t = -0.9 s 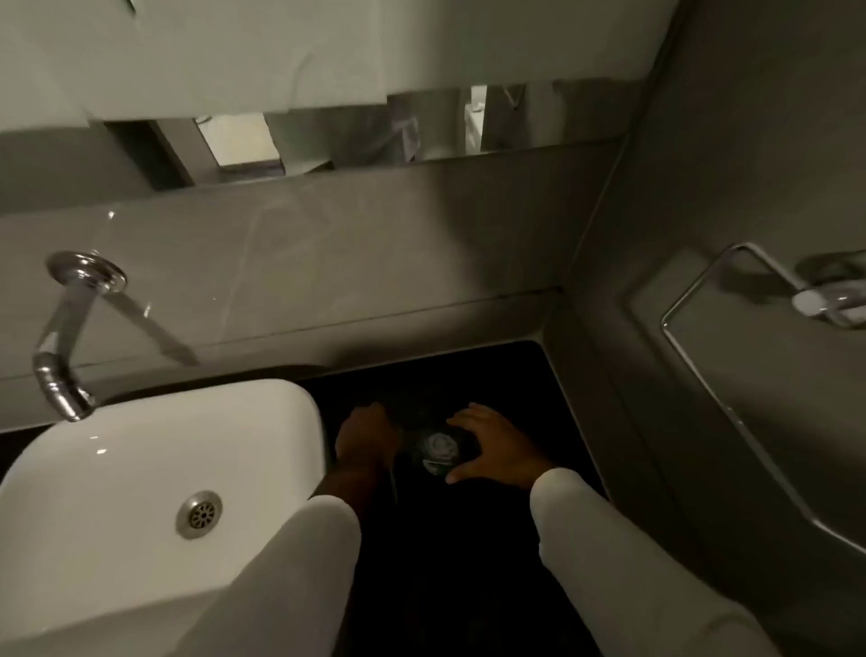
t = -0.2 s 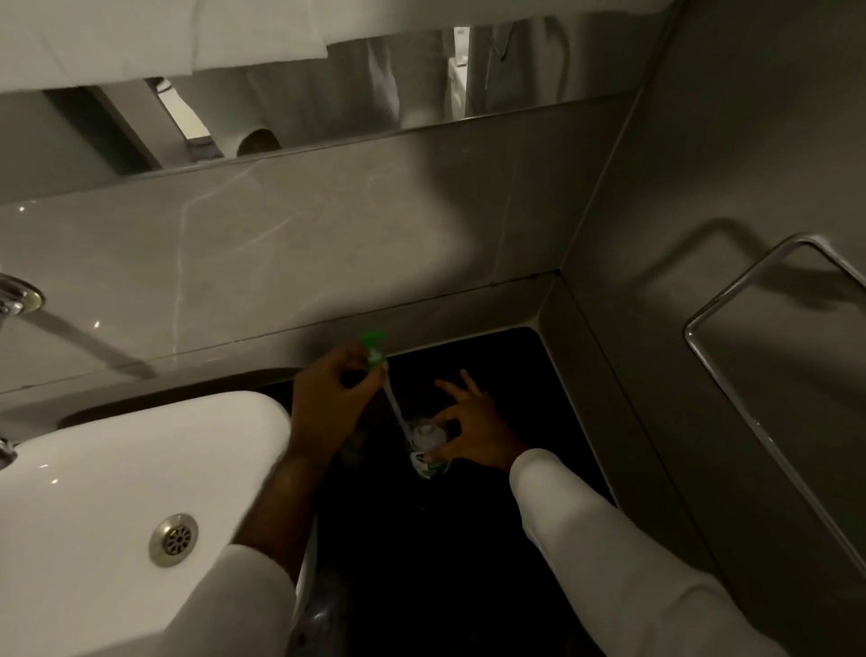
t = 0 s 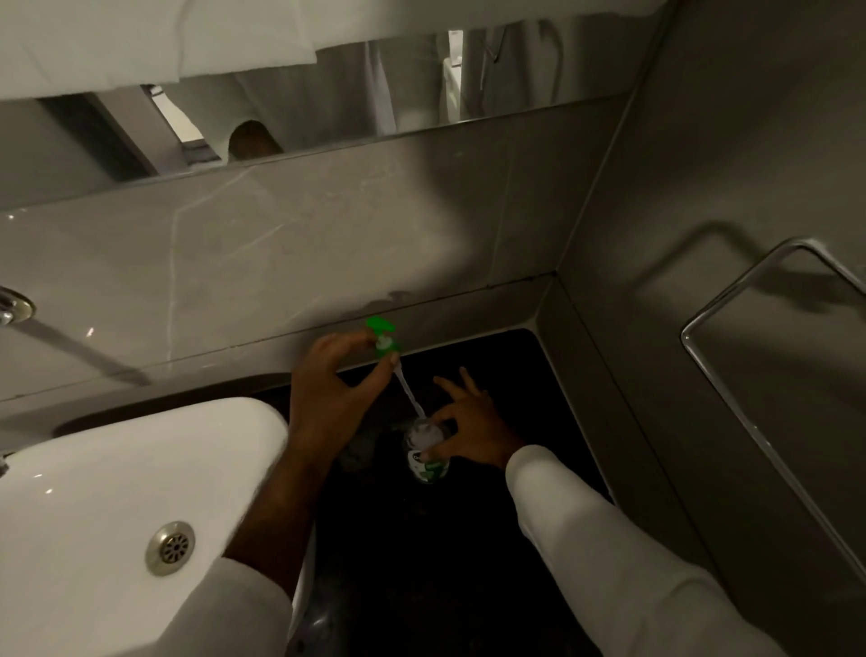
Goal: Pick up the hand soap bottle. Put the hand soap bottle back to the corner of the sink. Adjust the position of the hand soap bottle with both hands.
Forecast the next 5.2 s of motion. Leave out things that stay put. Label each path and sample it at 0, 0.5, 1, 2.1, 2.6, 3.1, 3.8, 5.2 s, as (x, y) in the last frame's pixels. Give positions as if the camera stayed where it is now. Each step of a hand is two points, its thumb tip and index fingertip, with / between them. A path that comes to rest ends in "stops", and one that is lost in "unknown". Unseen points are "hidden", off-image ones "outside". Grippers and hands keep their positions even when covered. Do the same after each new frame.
green soap pump with clear tube: (387, 345) (414, 403) (420, 420) (424, 428) (425, 430) (423, 425) (424, 424) hidden
left hand: (393, 363)/(384, 338) (415, 423)/(420, 390) (434, 434)/(423, 419) (426, 447)/(415, 407) (432, 441)/(431, 416) (423, 443)/(416, 407) (432, 441)/(425, 419) (422, 410)/(408, 421)

